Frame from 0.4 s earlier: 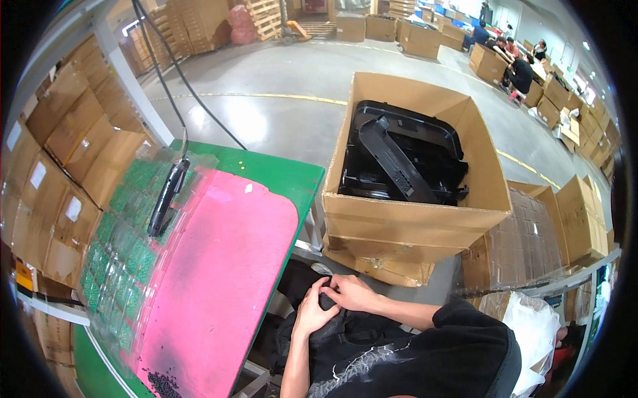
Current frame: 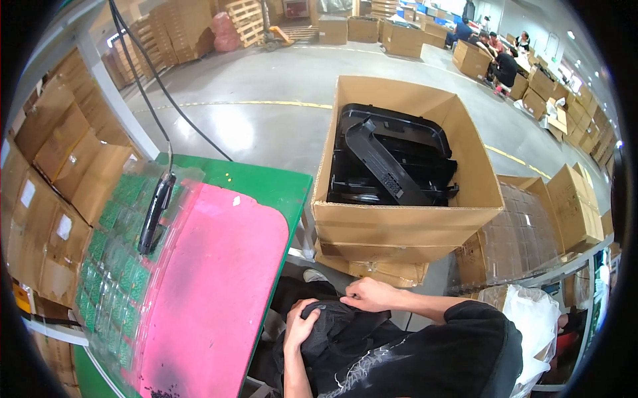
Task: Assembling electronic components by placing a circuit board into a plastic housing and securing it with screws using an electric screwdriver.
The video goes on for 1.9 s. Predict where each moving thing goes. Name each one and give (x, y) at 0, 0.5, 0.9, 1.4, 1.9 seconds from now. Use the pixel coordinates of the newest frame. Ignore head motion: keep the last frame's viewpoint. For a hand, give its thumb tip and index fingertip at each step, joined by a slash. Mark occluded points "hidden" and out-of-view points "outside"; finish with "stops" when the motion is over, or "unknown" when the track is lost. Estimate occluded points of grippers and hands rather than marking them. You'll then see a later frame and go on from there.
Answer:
left hand: (320, 312)/(318, 303) (309, 305)/(308, 299) (288, 300)/(285, 294) (284, 303)/(280, 304) (284, 306)/(280, 306)
right hand: (344, 301)/(353, 300) (382, 224)/(379, 213) (373, 187)/(378, 164) (375, 204)/(380, 194) (376, 160)/(380, 155)

